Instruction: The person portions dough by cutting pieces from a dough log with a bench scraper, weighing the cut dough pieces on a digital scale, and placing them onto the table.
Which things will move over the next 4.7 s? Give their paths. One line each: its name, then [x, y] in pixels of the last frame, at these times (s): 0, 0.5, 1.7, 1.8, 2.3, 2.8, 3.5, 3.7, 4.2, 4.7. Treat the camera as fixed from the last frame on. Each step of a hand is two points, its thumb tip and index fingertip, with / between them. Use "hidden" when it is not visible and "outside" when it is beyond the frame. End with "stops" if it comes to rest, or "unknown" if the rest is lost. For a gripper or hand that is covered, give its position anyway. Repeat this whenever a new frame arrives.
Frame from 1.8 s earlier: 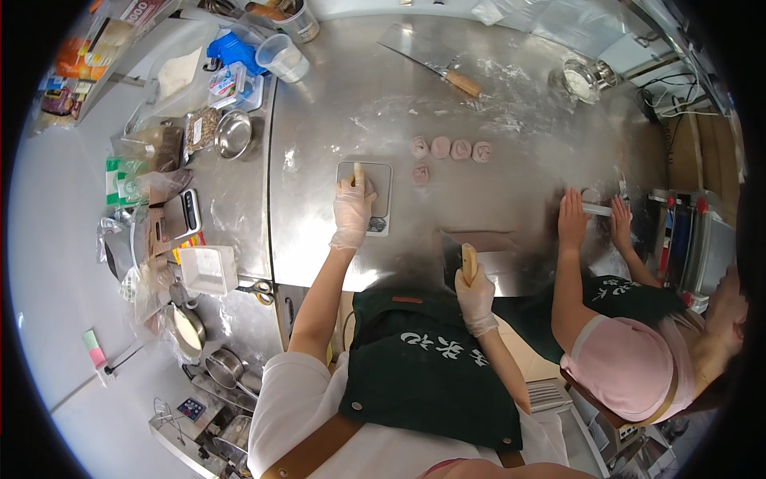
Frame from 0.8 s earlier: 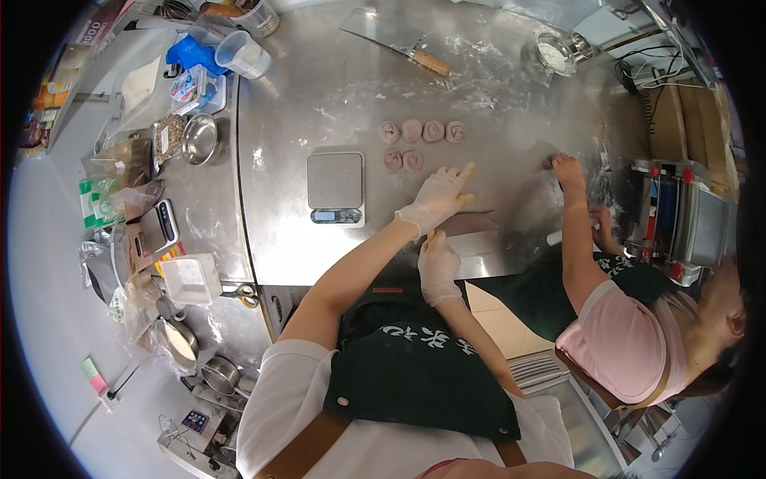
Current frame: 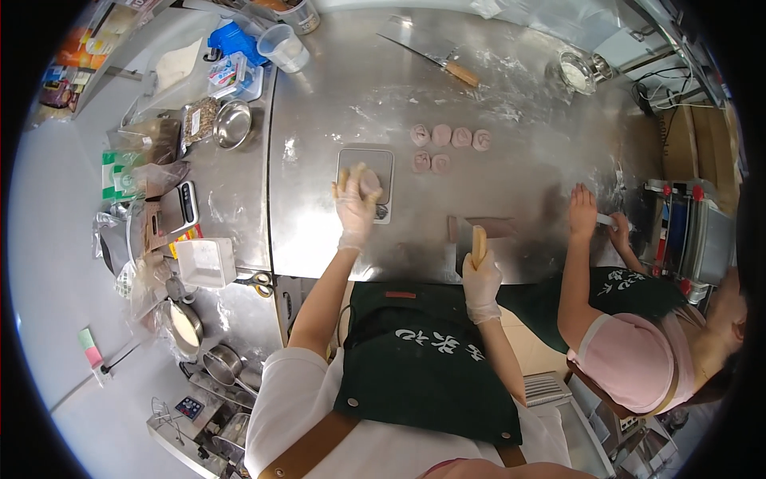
bench scraper with wooden handle: [472, 244] [448, 251] [419, 252] [418, 251] [431, 258] [444, 253] [447, 254] [444, 254] [437, 248] [435, 242]
left hand: [385, 196]/[369, 169] [409, 257]/[413, 235] [408, 243]/[408, 227] [408, 244]/[408, 226] [370, 198]/[367, 190] [318, 192]/[313, 179] [297, 195]/[292, 184] [333, 191]/[329, 178] [413, 236]/[417, 229] [359, 193]/[359, 183]
right hand: [469, 255]/[477, 256] [447, 264]/[455, 261] [423, 264]/[430, 263] [422, 265]/[428, 265] [432, 271]/[439, 269] [443, 265]/[450, 264] [445, 266]/[453, 265] [444, 266]/[451, 265] [436, 261]/[444, 260] [433, 256]/[442, 251]

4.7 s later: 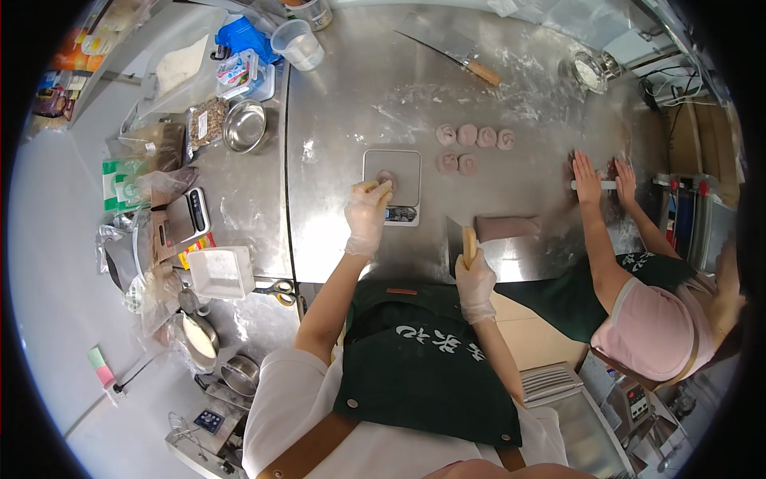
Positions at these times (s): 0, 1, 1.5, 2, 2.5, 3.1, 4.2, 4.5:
bench scraper with wooden handle: [463, 243] [463, 245] [468, 253] [502, 245] [488, 243] [515, 248] [516, 264] [516, 258]
purple dough log: [507, 228] [507, 228] [507, 228] [507, 228] [518, 228] [515, 229] [476, 229] [475, 228]
purple dough piece: [387, 181] [386, 183] [391, 177] [439, 170] [488, 165] stops
purple dough piece: hidden hidden hidden hidden hidden [480, 226] [389, 177] [389, 177]
left hand: [386, 195]/[387, 185] [390, 187]/[384, 158] [395, 190]/[394, 152] [485, 174]/[499, 146] [529, 207]/[533, 184] [478, 237]/[477, 212] [462, 241]/[469, 209] [465, 242]/[472, 208]
right hand: [462, 256]/[470, 251] [462, 257]/[470, 255] [466, 264]/[474, 264] [500, 258]/[507, 257] [487, 243]/[492, 246] [513, 255]/[520, 258] [512, 272]/[525, 262] [513, 266]/[521, 267]

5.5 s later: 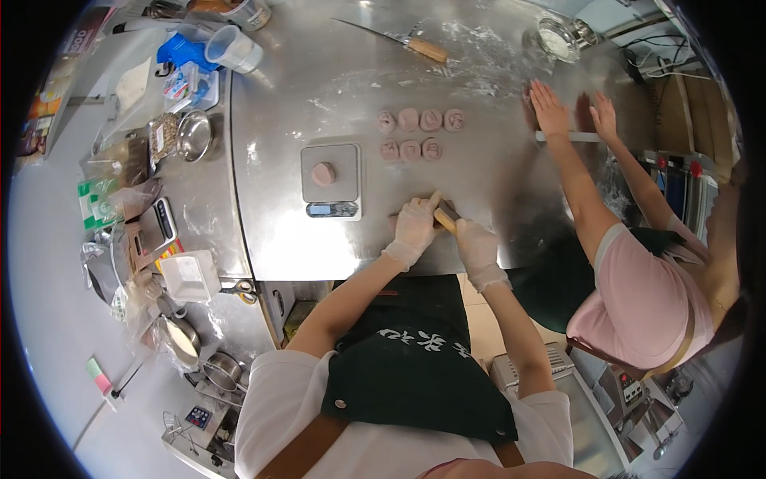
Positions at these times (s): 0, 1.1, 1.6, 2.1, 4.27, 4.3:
bench scraper with wooden handle: [445, 217] [468, 213] [468, 229] [452, 250] [416, 229] [415, 229]
left hand: [440, 225]/[438, 193] [453, 199]/[460, 180] [329, 173]/[330, 168] [282, 190]/[275, 174] [412, 181]/[418, 155] [419, 182]/[427, 156]
right hand: [463, 231]/[463, 234] [467, 226]/[476, 228] [468, 239]/[477, 233] [451, 258]/[460, 259] [421, 244]/[427, 244] [417, 244]/[423, 244]

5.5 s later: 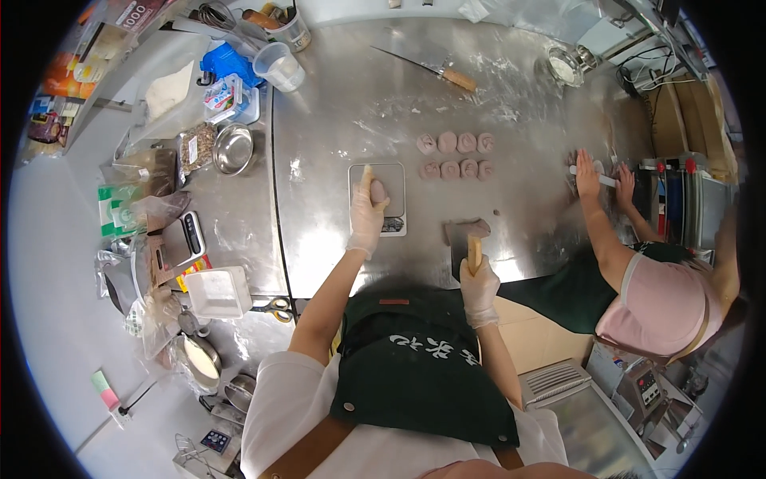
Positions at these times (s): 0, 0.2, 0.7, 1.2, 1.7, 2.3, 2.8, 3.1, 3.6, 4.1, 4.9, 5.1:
bench scraper with wooden handle: [467, 254] [468, 255] [505, 252] [513, 258] [527, 261] [459, 251] [447, 246] [437, 239] [444, 255] [442, 257] [445, 260] [454, 260]
purple dough piece: [377, 190] [380, 191] [377, 191] [377, 191] [377, 191] [432, 237] [432, 237] [412, 222] [373, 194] stops
left hand: [387, 202]/[368, 168] [391, 206]/[369, 173] [453, 251]/[458, 227] [461, 249]/[464, 228] [462, 221]/[457, 195] [432, 253]/[427, 222] [431, 251]/[428, 223] [428, 243]/[424, 221] [372, 204]/[358, 172] [319, 216]/[299, 201] [366, 204]/[346, 178] [388, 204]/[379, 173]
right hand: [467, 260]/[475, 259] [466, 262]/[474, 263] [504, 260]/[511, 261] [512, 266]/[519, 266] [524, 268]/[532, 268] [461, 263]/[469, 261] [447, 261]/[453, 260] [439, 257]/[445, 257] [448, 271]/[456, 271] [449, 270]/[452, 268] [450, 274]/[455, 271] [456, 275]/[462, 271]

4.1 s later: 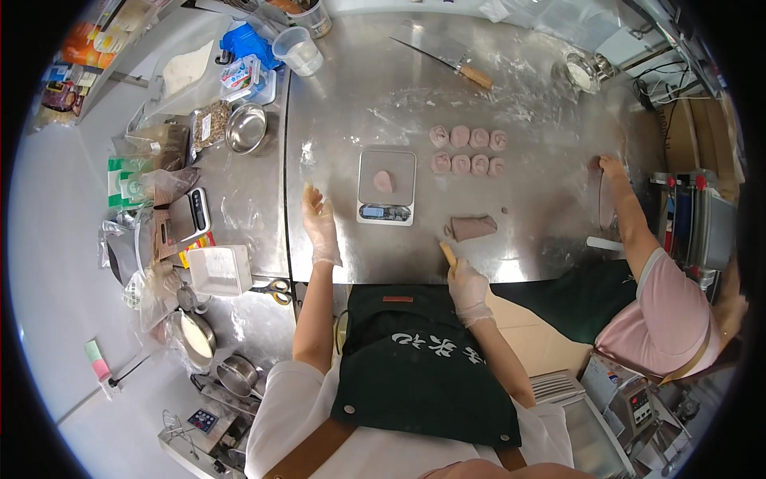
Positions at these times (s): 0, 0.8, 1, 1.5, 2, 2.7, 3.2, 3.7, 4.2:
bench scraper with wooden handle: [446, 253] [450, 256] [459, 256] [457, 242] [442, 236] [444, 253] [447, 254] [446, 254] [473, 266]
purple dough piece: [383, 181] [383, 181] [387, 182] [436, 233] [417, 212] [386, 180] [386, 180] [386, 180] [455, 168]
left hand: [327, 202]/[308, 185] [375, 193]/[357, 165] [397, 194]/[390, 163] [429, 249]/[442, 216] [430, 244]/[441, 213] [358, 193]/[326, 168] [326, 186]/[303, 174] [340, 181]/[316, 169] [453, 182]/[453, 157]
right hand: [452, 266]/[456, 265] [454, 270]/[459, 267] [459, 271]/[466, 267] [457, 257]/[465, 259] [443, 255]/[451, 256] [449, 268]/[453, 266] [451, 269]/[457, 267] [451, 270]/[457, 271] [472, 275]/[480, 281]

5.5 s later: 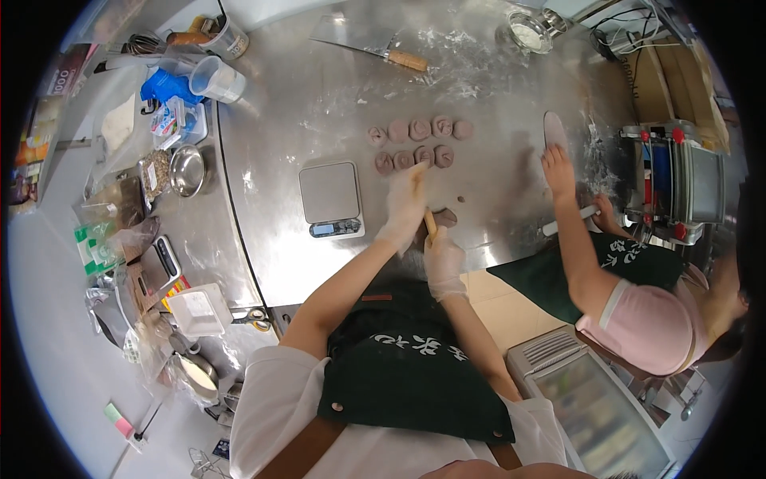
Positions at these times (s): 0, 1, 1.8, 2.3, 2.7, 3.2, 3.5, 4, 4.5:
bench scraper with wooden handle: [430, 224] [435, 248] [432, 244] [440, 244] [433, 247] [432, 244] [433, 244] [424, 243] [430, 242]
purple dough piece: hidden [326, 197] [326, 197] [326, 197] [326, 197] [326, 197] [326, 197] [326, 197] [341, 184]
left hand: [430, 186]/[422, 166] [403, 237]/[399, 215] [408, 232]/[408, 222] [334, 200]/[331, 188] [408, 234]/[409, 221] [402, 233]/[408, 223] [399, 233]/[402, 224] [389, 251]/[402, 231] [353, 200]/[342, 171]
right hand: [429, 234]/[436, 238] [435, 260]/[444, 259] [433, 254]/[441, 253] [436, 256]/[444, 254] [433, 259]/[441, 257] [432, 257]/[439, 255] [433, 257]/[440, 257] [425, 255]/[433, 254] [431, 254]/[439, 250]

